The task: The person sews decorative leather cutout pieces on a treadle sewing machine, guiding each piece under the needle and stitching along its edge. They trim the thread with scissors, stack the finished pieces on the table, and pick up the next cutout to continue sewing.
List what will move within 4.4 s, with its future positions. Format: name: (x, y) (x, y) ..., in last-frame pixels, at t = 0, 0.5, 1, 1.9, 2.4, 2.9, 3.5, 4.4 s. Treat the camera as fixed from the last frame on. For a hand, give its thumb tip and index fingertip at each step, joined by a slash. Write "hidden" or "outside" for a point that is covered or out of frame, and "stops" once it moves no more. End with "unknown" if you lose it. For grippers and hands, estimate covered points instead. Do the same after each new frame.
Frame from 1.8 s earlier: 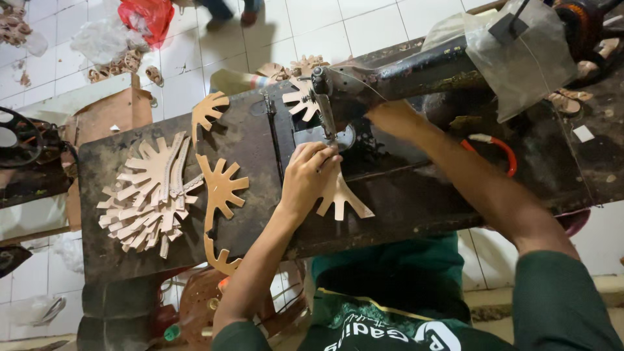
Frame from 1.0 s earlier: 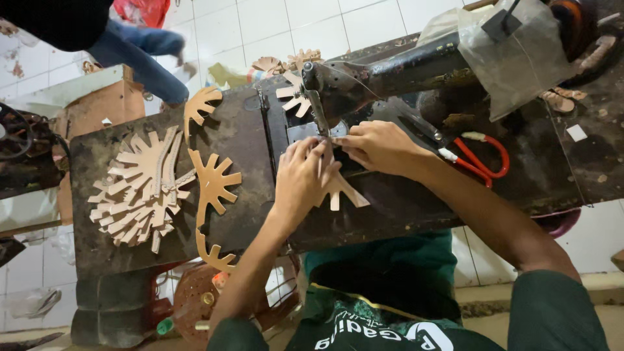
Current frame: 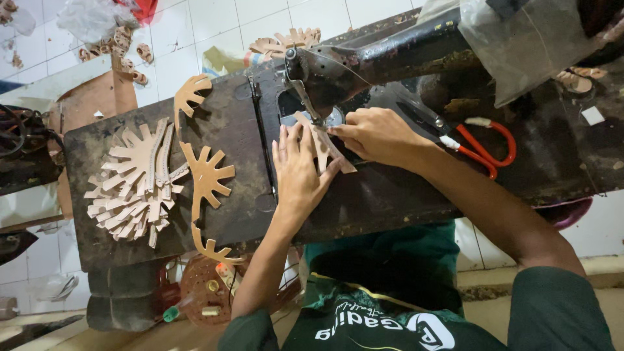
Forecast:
fan-shaped leather cutout: (321, 144) (329, 130) (319, 131) (305, 111) (291, 100) (274, 131) (278, 138) (281, 135)
black sewing machine handwheel: (605, 15) (605, 15) (605, 15) outside outside (607, 17) stops
left hand: (339, 163)/(306, 124) (345, 151)/(326, 105) (337, 159)/(328, 114) (321, 140)/(319, 97) (297, 78)/(284, 66) (251, 127)/(257, 113) (259, 138)/(256, 136) (257, 138)/(246, 105)
right hand: (343, 140)/(334, 131) (361, 136)/(351, 126) (364, 151)/(350, 140) outside outside (377, 198)/(386, 196) (341, 208)/(346, 198) (341, 207)/(345, 195)

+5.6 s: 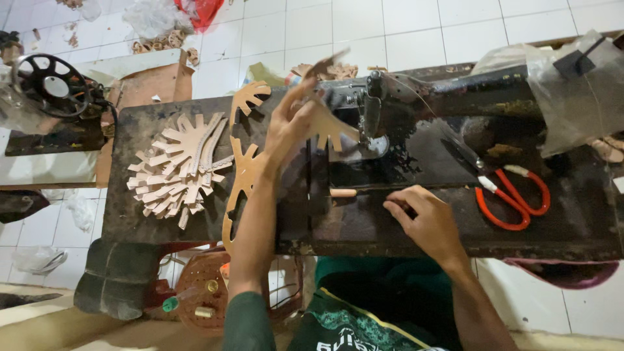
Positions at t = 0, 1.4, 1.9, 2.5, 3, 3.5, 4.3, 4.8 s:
fan-shaped leather cutout: (328, 126) (332, 108) stops
fan-shaped leather cutout: (195, 142) (190, 144) (172, 99) (367, 195) (371, 190) (372, 189) (371, 166) (366, 154)
left hand: (312, 109)/(311, 96) (230, 111)/(227, 102) (185, 100)/(184, 97) (371, 169)/(374, 157) (374, 158)/(374, 148) (373, 158)/(374, 148) (381, 177)/(360, 144) (377, 165)/(361, 127)
right hand: (387, 204)/(390, 196) (388, 209)/(393, 202) (392, 203)/(396, 197) (406, 173)/(410, 154) (398, 99)/(405, 52) (390, 159)/(386, 149) stops

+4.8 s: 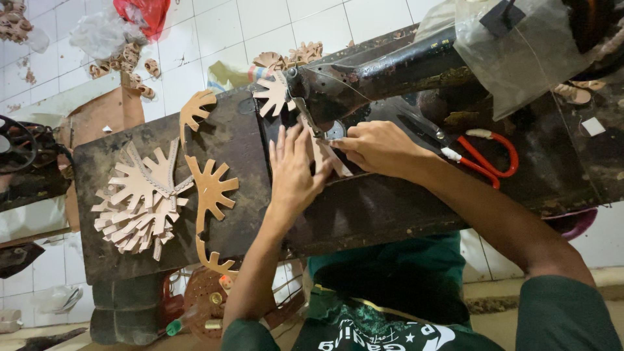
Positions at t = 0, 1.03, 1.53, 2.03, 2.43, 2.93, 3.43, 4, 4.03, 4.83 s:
fan-shaped leather cutout: (321, 151) (308, 132) (300, 121) (297, 104) (291, 103) (289, 111) (284, 125) (280, 104) stops
fan-shaped leather cutout: (137, 179) (137, 179) (137, 179) (137, 179) (137, 179) (137, 179) (137, 179) (127, 189) (127, 192) (136, 180)
black sewing machine handwheel: (597, 26) (597, 26) (598, 22) (590, 23) (581, 25) stops
left hand: (332, 162)/(307, 125) (321, 154)/(319, 116) (314, 145)/(318, 110) (305, 90)/(297, 71) (263, 101)/(276, 93) (280, 102)/(294, 97) (272, 117)/(262, 87) (126, 149)/(99, 143) (130, 152)/(105, 145) (138, 155)/(127, 149)
right hand: (346, 153)/(337, 145) (361, 162)/(350, 147) (576, 25)/(580, 3) unknown

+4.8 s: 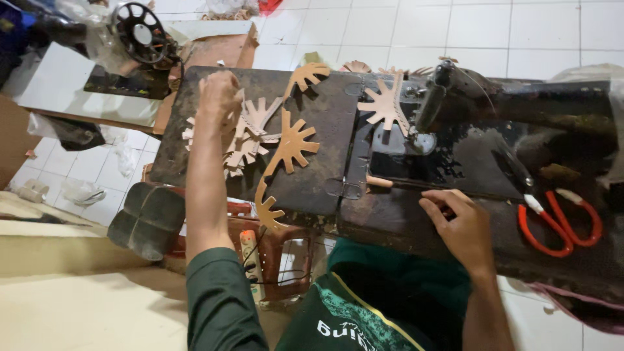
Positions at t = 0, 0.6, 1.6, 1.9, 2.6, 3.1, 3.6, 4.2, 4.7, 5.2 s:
fan-shaped leather cutout: (232, 115) (238, 79) (408, 190) (410, 188) (413, 169) (414, 154) (410, 145) (409, 133) (405, 121) (401, 108)
left hand: (245, 95)/(238, 87) (225, 45)/(228, 36) (411, 156)/(418, 146) (413, 154)/(419, 144) (416, 183)/(404, 145) (416, 174)/(406, 132) (407, 172)/(410, 127) (406, 158)/(414, 128) (403, 147)/(414, 115) (417, 97)/(415, 77)
right hand: (423, 202)/(427, 193) (425, 204)/(429, 194) (447, 109)/(467, 60) (441, 143)/(450, 152) (431, 166)/(425, 153) (433, 165)/(426, 153) (432, 165)/(427, 154) (435, 165)/(431, 155) outside outside

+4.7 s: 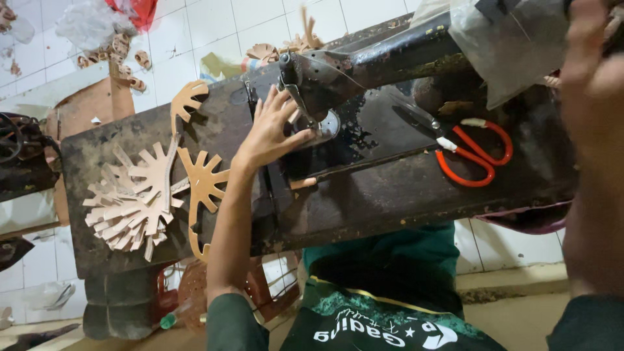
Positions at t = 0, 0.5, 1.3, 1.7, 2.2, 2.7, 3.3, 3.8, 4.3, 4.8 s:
fan-shaped leather cutout: (295, 113) (290, 98) (273, 102) (276, 92) (276, 92) (276, 92) (276, 92) (276, 92) (276, 92) hidden
fan-shaped leather cutout: (156, 170) (156, 170) (156, 170) (153, 161) (137, 162) (323, 186) (325, 181) (323, 168) (320, 154) (315, 141)
black sewing machine handwheel: (590, 20) outside hidden hidden hidden (589, 16) stops
left hand: (309, 136)/(306, 100) (303, 77)/(292, 57) (256, 95)/(240, 79) (172, 139)/(164, 132) (142, 127)/(137, 121) (322, 155)/(321, 144) (321, 150)/(318, 136) (331, 169)/(308, 141) (333, 165)/(302, 134) (327, 154)/(301, 119)
right hand: (552, 31)/(560, 11) outside (343, 185)/(345, 169) (345, 186)/(345, 171) (344, 186)/(346, 171) (347, 128)/(343, 106) (338, 106)/(344, 91) (342, 149)/(331, 136) stops

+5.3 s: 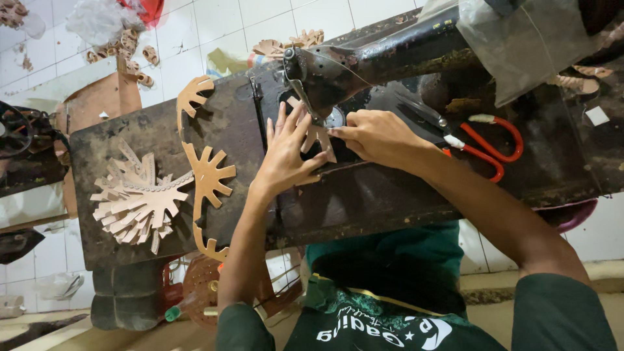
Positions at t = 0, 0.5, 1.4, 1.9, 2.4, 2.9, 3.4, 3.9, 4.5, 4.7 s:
fan-shaped leather cutout: (313, 132) (307, 123) (296, 105) (289, 90) stops
fan-shaped leather cutout: (159, 199) (159, 199) (159, 199) (159, 199) (152, 182) (153, 181) (138, 176) (97, 176) (331, 178) (333, 180)
black sewing machine handwheel: (603, 15) (603, 15) (594, 14) hidden hidden hidden hidden hidden outside outside
left hand: (327, 157)/(309, 112) (322, 148)/(314, 109) (312, 129)/(312, 86) (203, 152)/(190, 139) (152, 181)/(104, 172) (112, 152)/(99, 153) (146, 158)/(116, 154) (62, 156)/(62, 148) (329, 148)/(324, 136) (333, 153)/(322, 137)
right hand: (344, 142)/(334, 134) (346, 143)/(333, 134) (580, 4)/outside outside outside (344, 280)/(339, 275) (364, 162)/(361, 132) (364, 162)/(362, 135) (365, 147)/(362, 123) (344, 109)/(344, 98)

